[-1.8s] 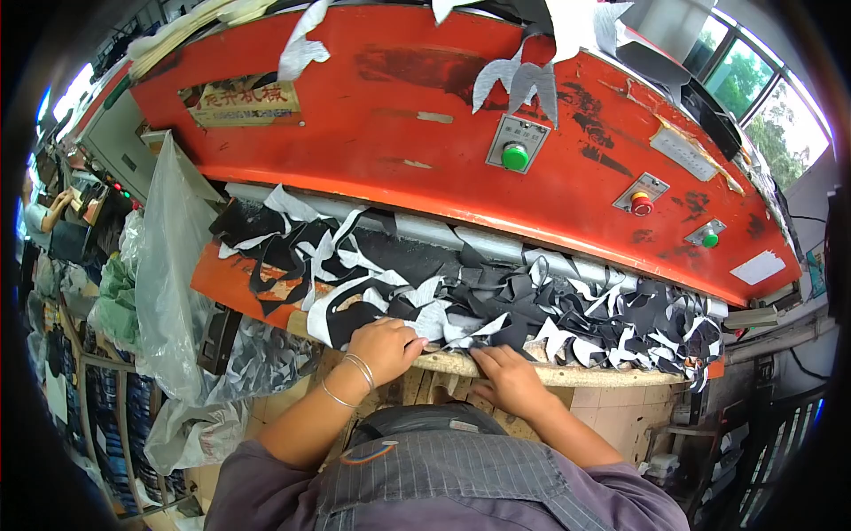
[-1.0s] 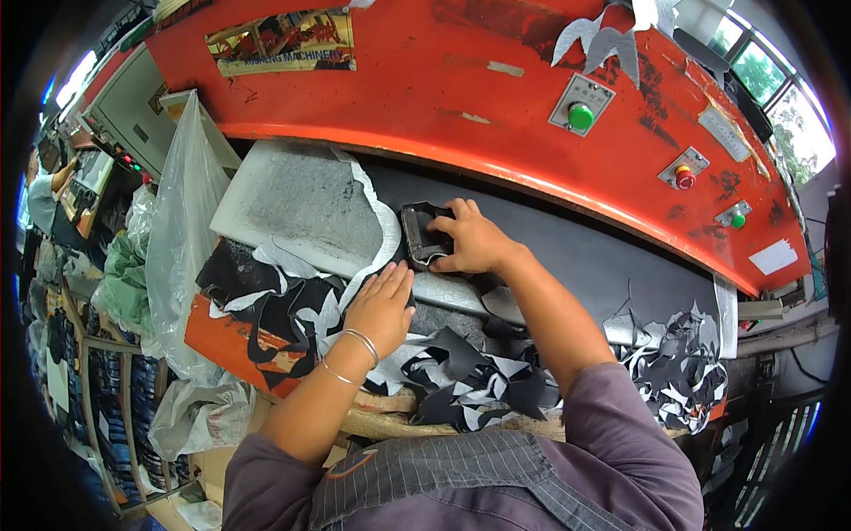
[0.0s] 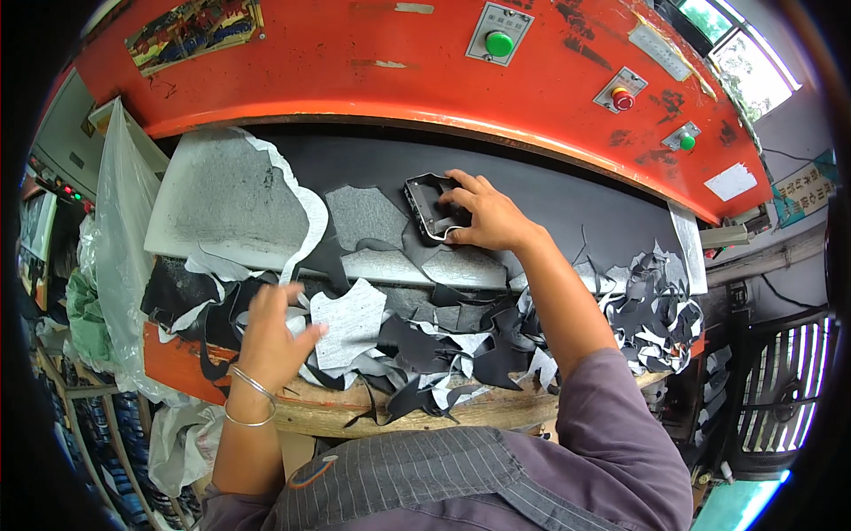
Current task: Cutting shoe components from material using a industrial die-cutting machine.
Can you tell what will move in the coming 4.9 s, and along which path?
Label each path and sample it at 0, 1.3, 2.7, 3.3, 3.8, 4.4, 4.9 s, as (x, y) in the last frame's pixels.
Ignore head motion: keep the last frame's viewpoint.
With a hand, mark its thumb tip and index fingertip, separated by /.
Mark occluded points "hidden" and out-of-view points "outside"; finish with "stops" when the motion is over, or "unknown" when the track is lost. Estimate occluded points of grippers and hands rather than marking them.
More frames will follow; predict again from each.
metal cutting die: (436, 208) (503, 253) (454, 239) (534, 267) (526, 249) (515, 246) (522, 245)
left hand: (312, 330)/(296, 293) (477, 223)/(469, 224) (433, 306)/(419, 276) (391, 325)/(380, 297) (483, 297)/(484, 255) (485, 296)/(483, 263) (486, 292)/(485, 262)
right hand: (453, 244)/(444, 199) (725, 238)/(730, 214) (455, 269)/(441, 230) (526, 299)/(520, 264) (533, 293)/(546, 246) (530, 294)/(544, 248) (524, 297)/(542, 272)

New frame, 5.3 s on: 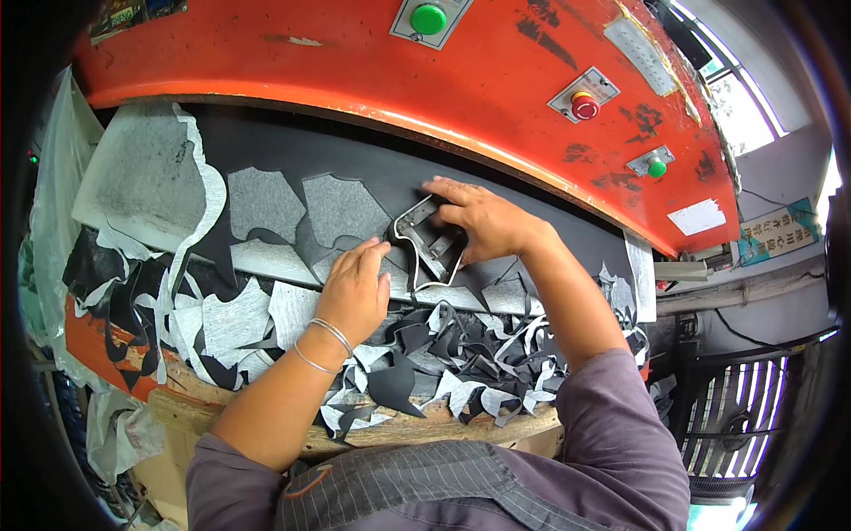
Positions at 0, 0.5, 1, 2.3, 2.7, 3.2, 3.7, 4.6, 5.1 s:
metal cutting die: (429, 242) (440, 248) (433, 245) hidden hidden (462, 268) (416, 395) (420, 222) (420, 181)
sliding press table with wooden edge: (372, 299) (372, 299) (372, 299) (372, 299) (393, 310) (373, 320) (374, 304) stops
left hand: (384, 278)/(384, 249) (378, 271)/(384, 224) (372, 267)/(374, 222) (451, 318)/(412, 333) (404, 469)/(403, 454) (427, 457)/(418, 435) (376, 307)/(429, 319) (287, 332)/(209, 262) (381, 236)/(348, 183)
right hand: (463, 253)/(437, 222) (435, 290)/(469, 271) (441, 287)/(464, 266) (706, 273)/(724, 279) (423, 460)/(428, 444) (440, 354)/(451, 288) (425, 440)/(389, 387) (433, 256)/(419, 223) (442, 217)/(451, 168)

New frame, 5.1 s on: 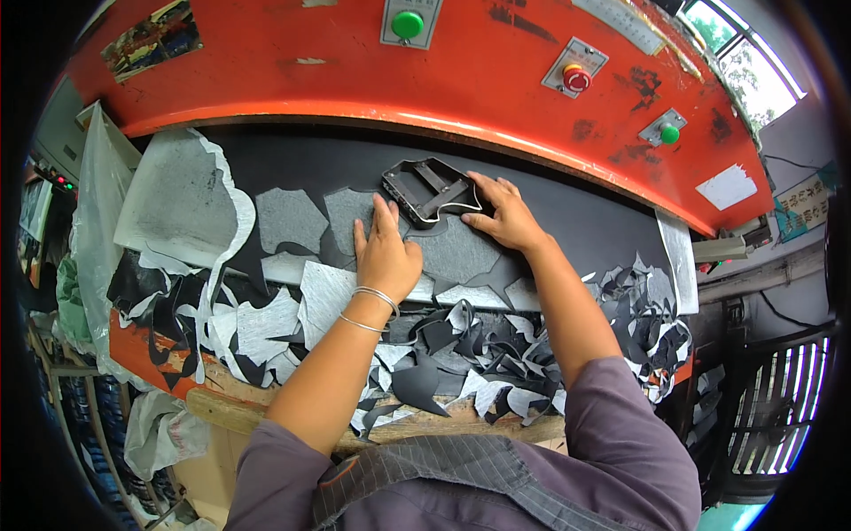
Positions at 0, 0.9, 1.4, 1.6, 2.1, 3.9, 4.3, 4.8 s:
metal cutting die: (431, 190) (467, 275) (444, 247) (437, 238) (422, 219) (568, 264) (556, 251) (552, 248)
sliding press table with wooden edge: (406, 299) (406, 299) (412, 310) (407, 287) (427, 303) stops
grey cut shoe piece: hidden hidden hidden hidden hidden (413, 358) (395, 358) (395, 358)
left hand: (406, 243)/(371, 196) (453, 145)/(451, 149) (421, 474)/(417, 448) (416, 461)/(417, 441) (432, 419)/(433, 402) (458, 340)/(441, 316) (504, 286)/(499, 259) (504, 288)/(499, 251)
right hand: (465, 221)/(471, 174) (757, 216)/(769, 216) (444, 474)/(441, 441) (441, 457)/(439, 435) (410, 255)/(444, 193) (549, 286)/(527, 261) (533, 283)/(538, 232) (524, 278)/(550, 248)

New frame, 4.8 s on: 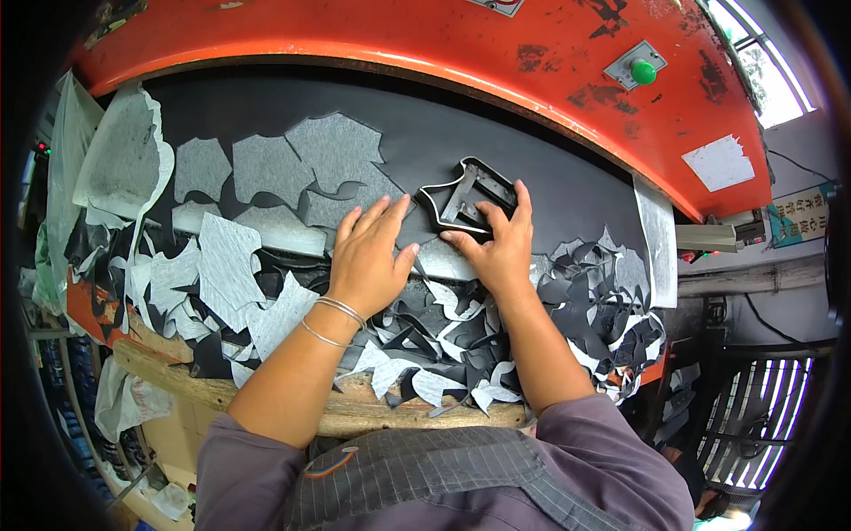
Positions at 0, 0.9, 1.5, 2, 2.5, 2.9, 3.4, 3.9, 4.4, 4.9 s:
metal cutting die: (468, 199) (464, 197) (466, 214) (466, 205) (466, 198) (466, 194) (482, 301) (448, 183) (427, 145) (427, 145)
black cut shoe piece: hidden hidden hidden hidden hidden hidden (443, 258) (345, 338) (331, 332) (316, 325)
left hand: (411, 247)/(406, 200) (410, 250)/(414, 236) (304, 141)/(306, 146) (358, 425)/(339, 404) (377, 441)/(377, 421) (391, 244)/(373, 227) (467, 289)/(453, 245) (329, 375)/(336, 364) (385, 176)/(357, 128) (379, 183)/(366, 130)
right hand: (446, 239)/(484, 205) (469, 242)/(492, 213) (648, 206)/(669, 187) (432, 403)/(448, 362) (405, 435)/(411, 412) (401, 206)/(455, 188) (523, 307)/(493, 283) (473, 211)/(449, 207) (468, 169)/(477, 125) (469, 165)/(482, 123)

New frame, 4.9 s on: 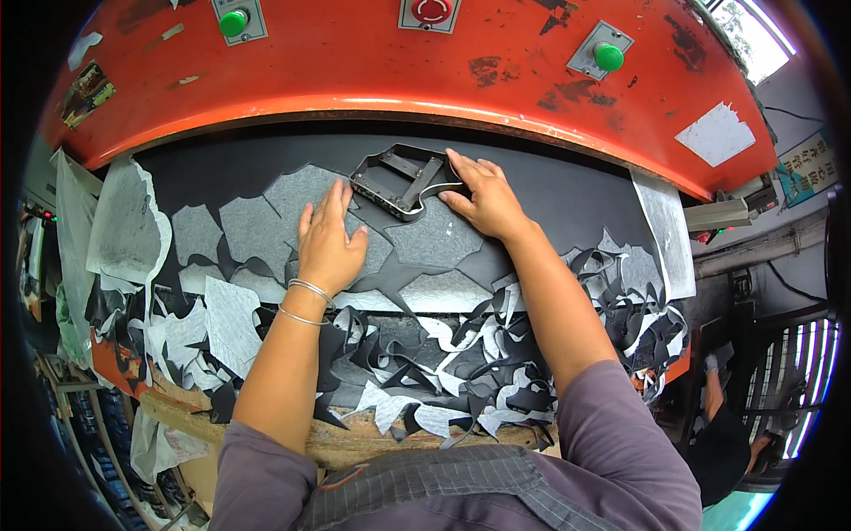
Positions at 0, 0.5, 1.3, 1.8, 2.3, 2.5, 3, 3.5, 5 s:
metal cutting die: (403, 182) (403, 196) (403, 196) (403, 196) (397, 196) (419, 320) (528, 237) (517, 229) (539, 255)
sliding press table with wooden edge: (392, 305) (392, 305) (377, 321) (377, 306) (414, 298) stops
left hand: (358, 231)/(336, 181) (332, 218)/(293, 170) (386, 491)/(375, 465) (387, 476)/(379, 453) (401, 370)/(397, 324) (402, 362)/(377, 282) (348, 329)/(323, 288) (471, 265)/(469, 230) (265, 192)/(268, 183)
right hand: (444, 198)/(450, 152) (491, 185)/(519, 145) (406, 501)/(400, 461) (423, 471)/(421, 442) (397, 237)/(404, 183) (420, 373)/(414, 315) (551, 203)/(544, 224) (526, 266)/(546, 239) (589, 232)/(614, 198)

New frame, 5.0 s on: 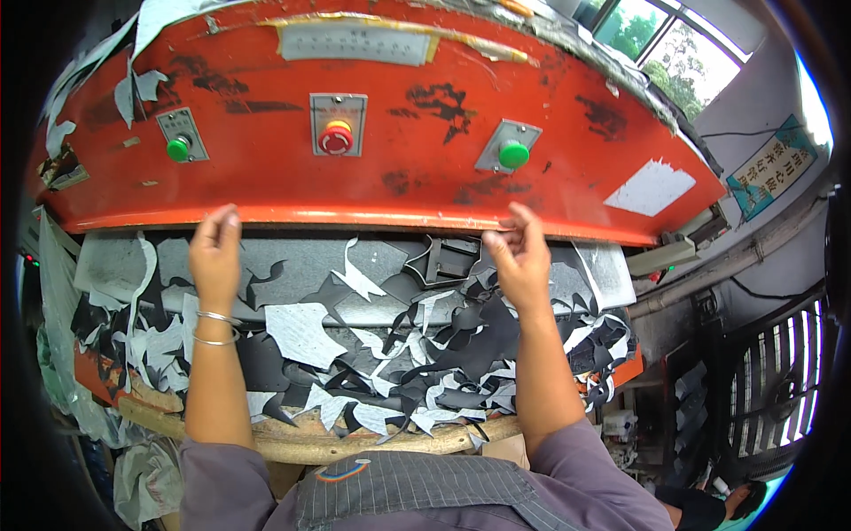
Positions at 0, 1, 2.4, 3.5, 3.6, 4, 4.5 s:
metal cutting die: (445, 262) hidden (467, 334) (405, 218) (408, 216) (418, 213) (416, 215)
black and grey cut shoe piece: hidden hidden hidden (465, 300) (463, 307) (424, 362) (424, 362)
left hand: (231, 216)/(233, 211) (199, 287)/(195, 303) (417, 307)/(464, 319) (447, 300)/(435, 289) (442, 302)/(434, 295) (418, 326)/(406, 281) (376, 241)/(354, 202)
right hand: (485, 235)/(510, 206) (521, 299)/(522, 295) (476, 369)/(449, 323) (423, 247)/(411, 210) (428, 244)/(422, 197) (445, 236)/(444, 194) (445, 237)/(445, 198)

